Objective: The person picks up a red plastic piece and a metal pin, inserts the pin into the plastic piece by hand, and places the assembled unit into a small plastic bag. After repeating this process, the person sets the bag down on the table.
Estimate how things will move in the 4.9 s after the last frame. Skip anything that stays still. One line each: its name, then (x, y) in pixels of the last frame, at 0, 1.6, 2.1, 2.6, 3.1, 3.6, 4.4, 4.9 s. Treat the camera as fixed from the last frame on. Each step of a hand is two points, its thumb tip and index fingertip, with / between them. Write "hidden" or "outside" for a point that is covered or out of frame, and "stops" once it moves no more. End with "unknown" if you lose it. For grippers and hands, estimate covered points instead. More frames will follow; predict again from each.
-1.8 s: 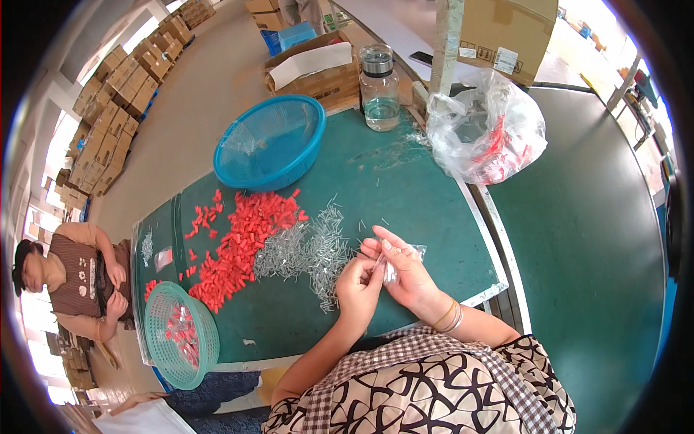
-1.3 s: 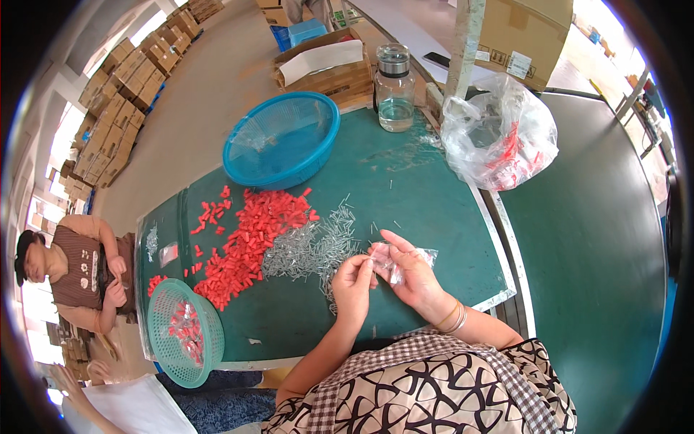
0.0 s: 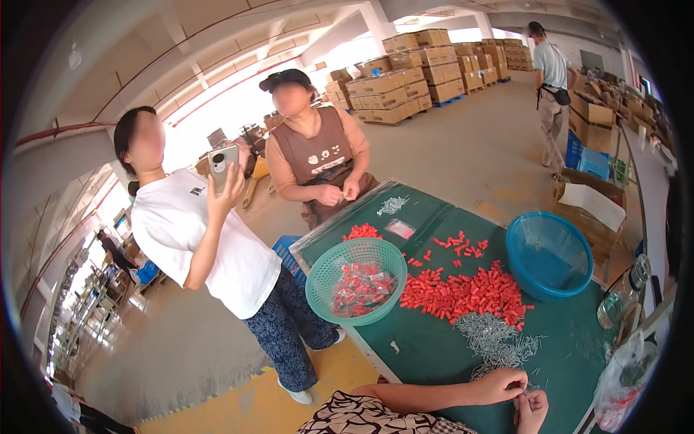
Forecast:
small clear zip bag: hidden (525, 392) (522, 386) (521, 388) (509, 389) (502, 397) (509, 400) (508, 399)
left hand: (518, 393)/(519, 388) (517, 391)/(516, 389) (510, 386)/(516, 374) (505, 391)/(506, 387) (501, 389)/(499, 388) (495, 396)/(494, 395) (495, 396)/(506, 394) (493, 390)/(506, 388)
right hand: (520, 398)/(520, 403) (523, 397)/(516, 397) (518, 396)/(518, 396) (513, 398)/(516, 398) (502, 402)/(523, 382) (494, 405)/(512, 388) stops

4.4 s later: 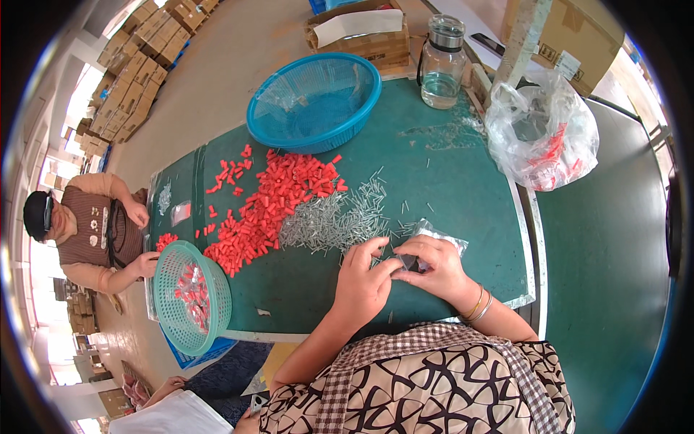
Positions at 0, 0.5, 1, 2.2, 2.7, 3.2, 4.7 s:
left hand: (388, 271)/(395, 262) (379, 266)/(390, 254) (360, 233)/(357, 225) (355, 241)/(354, 236) (410, 275)/(408, 264) (402, 274)/(406, 265) (349, 241)/(346, 237)
right hand: (396, 276)/(399, 252) (397, 277)/(400, 255) (396, 278)/(399, 256) (397, 274)/(398, 252) (398, 274)/(396, 237) (406, 275)/(405, 251) (402, 283)/(400, 261)

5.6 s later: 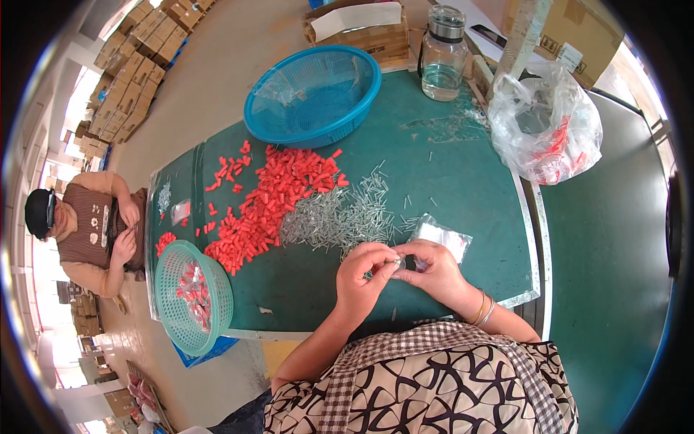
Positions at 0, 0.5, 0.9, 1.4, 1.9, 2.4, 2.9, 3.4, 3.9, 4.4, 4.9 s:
stack of small clear plastic bags: (420, 264) (425, 264) (427, 265) (425, 263) (424, 262) (426, 264) (426, 259) (424, 254) (423, 249) (417, 255) (418, 256)
small clear zip bag: (401, 264) (404, 262) (406, 262) (404, 261) (402, 260) (406, 261) (405, 256) (402, 260) (389, 242) (383, 252) (387, 259)
red plastic piece: hidden hidden hidden (321, 195) (404, 261) (408, 264) hidden hidden hidden hidden hidden
left hand: (392, 263)/(393, 257) (319, 206)/(317, 201) (323, 192)/(322, 185) (325, 201)/(322, 192) (359, 229)/(364, 217) (344, 186)/(343, 178) (396, 257)/(402, 246) (414, 264)/(407, 254) (377, 253)/(380, 244) (371, 258)/(374, 251) (380, 255)/(380, 250)
right hand: (396, 277)/(393, 254) (401, 278)/(399, 252) (404, 277)/(401, 254) (401, 276)/(398, 251) (398, 275)/(396, 250) (402, 275)/(400, 252) (400, 267)/(402, 244) (405, 262)/(402, 237) (406, 259)/(410, 228) (393, 260)/(391, 240) (396, 256)/(394, 251)

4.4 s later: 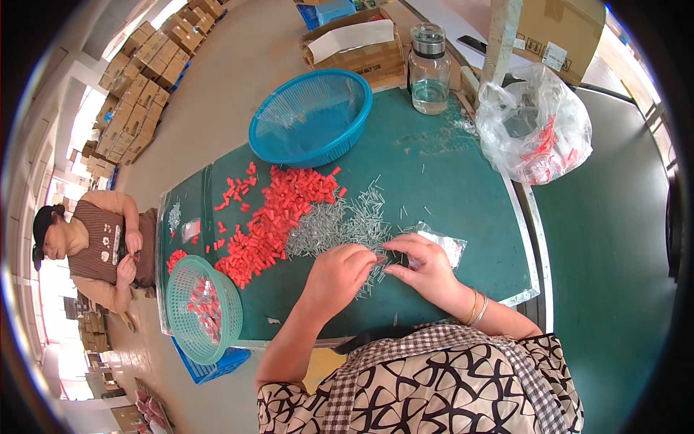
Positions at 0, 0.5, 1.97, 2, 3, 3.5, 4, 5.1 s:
stack of small clear plastic bags: (413, 261) (414, 262) hidden hidden (409, 264) (408, 258) (413, 248) (423, 248)
small clear zip bag: (381, 260) (386, 267) (283, 267) (254, 270) hidden hidden hidden hidden
small clear zip bag: hidden hidden hidden hidden hidden (395, 251) (389, 247) (374, 253)
left hand: (370, 266)/(372, 259) (379, 264)/(379, 259) (273, 276)/(270, 274) (250, 284)/(247, 281) (393, 262)/(393, 263) (383, 257)/(383, 256) (378, 255)/(377, 253) (362, 253)/(360, 254)
right hand: (391, 268)/(388, 249) (394, 264)/(392, 259) (407, 248)/(404, 248) (408, 249)/(403, 247) (405, 258)/(392, 234) (410, 250)/(399, 232) (419, 241)/(407, 234) (430, 222)/(410, 221)

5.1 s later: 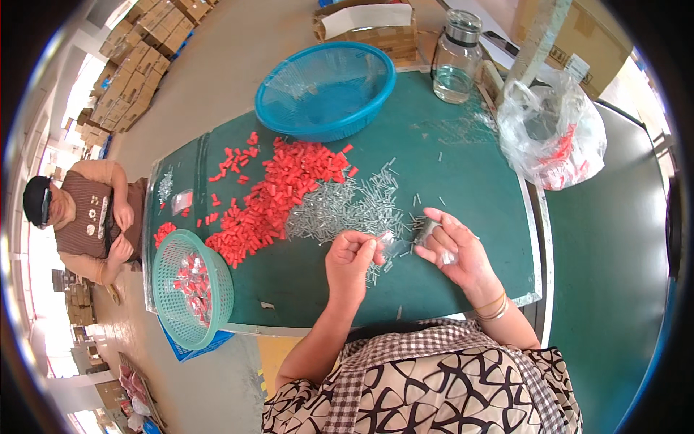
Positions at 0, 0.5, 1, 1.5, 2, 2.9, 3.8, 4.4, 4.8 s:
stack of small clear plastic bags: (436, 242) (426, 259) hidden hidden hidden (423, 267) (418, 269) (416, 263) (431, 263)
small clear zip bag: (384, 243) (405, 257) (398, 263) (402, 264) (407, 257) (406, 241) (401, 267) (399, 261) (415, 263)
left hand: (371, 242)/(369, 242) (392, 255)/(391, 239) (395, 257)/(394, 252) (398, 259)/(398, 252) (396, 254)/(397, 251) (393, 256)/(391, 256) (390, 267)/(389, 264) (360, 250)/(373, 242) (310, 197)/(311, 191)
right hand: (446, 216)/(424, 213) (406, 265)/(406, 256) (406, 257)/(403, 251) (405, 255)/(409, 260) (413, 256)/(407, 261) (409, 260)/(412, 259) (399, 280)/(400, 254) (395, 276)/(398, 253) (409, 277)/(411, 255)

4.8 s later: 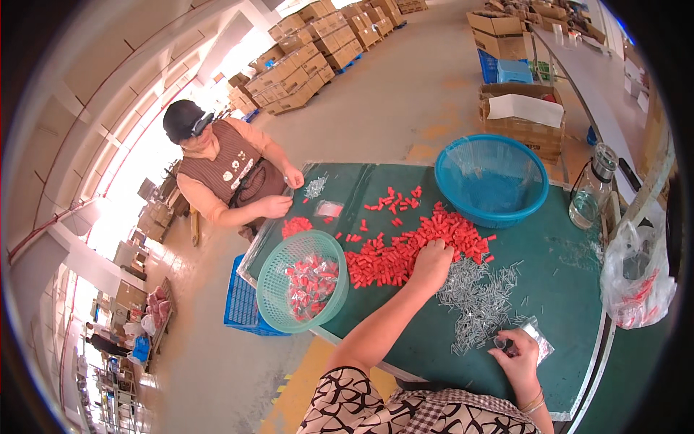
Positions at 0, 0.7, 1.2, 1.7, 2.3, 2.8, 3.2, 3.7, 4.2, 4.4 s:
red plastic pieces: hidden hidden (468, 262) (500, 319) (502, 335) (502, 337) (501, 338) stops
metal pins: hidden hidden hidden hidden hidden (482, 301) (475, 296) (477, 300) (498, 329) (497, 330)
left hand: (445, 257)/(447, 252) (450, 252)/(450, 247) (466, 267)/(466, 262) (498, 327)/(509, 314) (481, 313)/(487, 300) (479, 307)/(481, 300) (472, 297)/(474, 296) (474, 300)/(475, 299) (493, 328)/(496, 325) (492, 330)/(497, 324)

